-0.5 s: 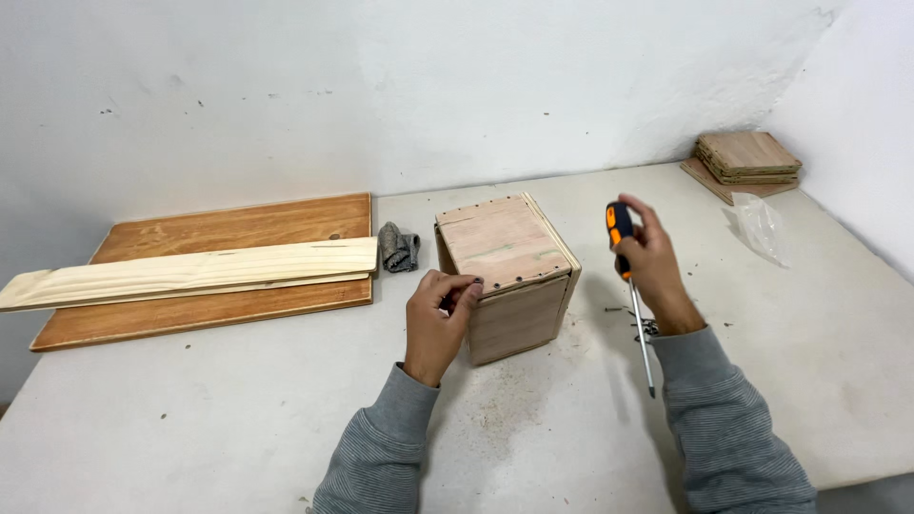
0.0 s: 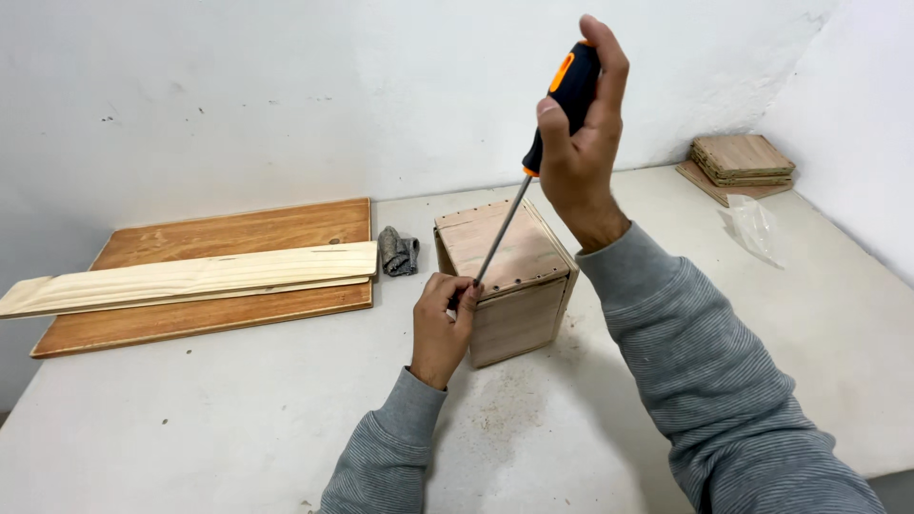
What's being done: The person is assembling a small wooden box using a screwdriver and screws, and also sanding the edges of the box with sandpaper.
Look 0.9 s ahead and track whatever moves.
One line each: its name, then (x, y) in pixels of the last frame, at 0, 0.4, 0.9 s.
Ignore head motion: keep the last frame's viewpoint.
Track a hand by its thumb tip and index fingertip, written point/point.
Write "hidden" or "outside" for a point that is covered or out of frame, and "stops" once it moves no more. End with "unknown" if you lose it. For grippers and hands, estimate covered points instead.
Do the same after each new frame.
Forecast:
black and orange screwdriver: (531, 171) (510, 166) (488, 180)
right hand: (551, 104)/(586, 29) (519, 98)/(548, 16) (478, 114)/(494, 35)

